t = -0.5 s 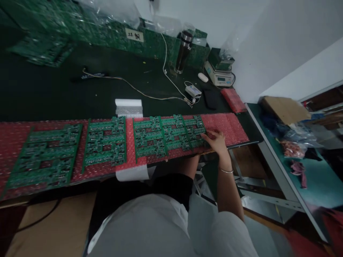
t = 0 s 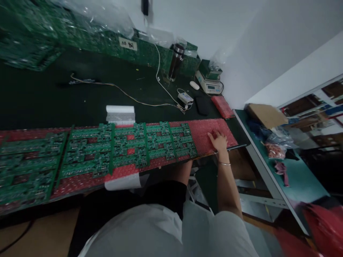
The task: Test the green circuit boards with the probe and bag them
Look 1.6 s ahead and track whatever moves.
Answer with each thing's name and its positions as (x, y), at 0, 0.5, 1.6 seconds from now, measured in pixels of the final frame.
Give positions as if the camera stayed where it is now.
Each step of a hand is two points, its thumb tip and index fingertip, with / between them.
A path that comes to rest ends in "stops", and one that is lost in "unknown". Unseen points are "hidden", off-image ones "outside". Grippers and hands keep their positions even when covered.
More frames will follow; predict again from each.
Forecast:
right hand: (209, 133)/(213, 130) (172, 122)/(176, 117) outside

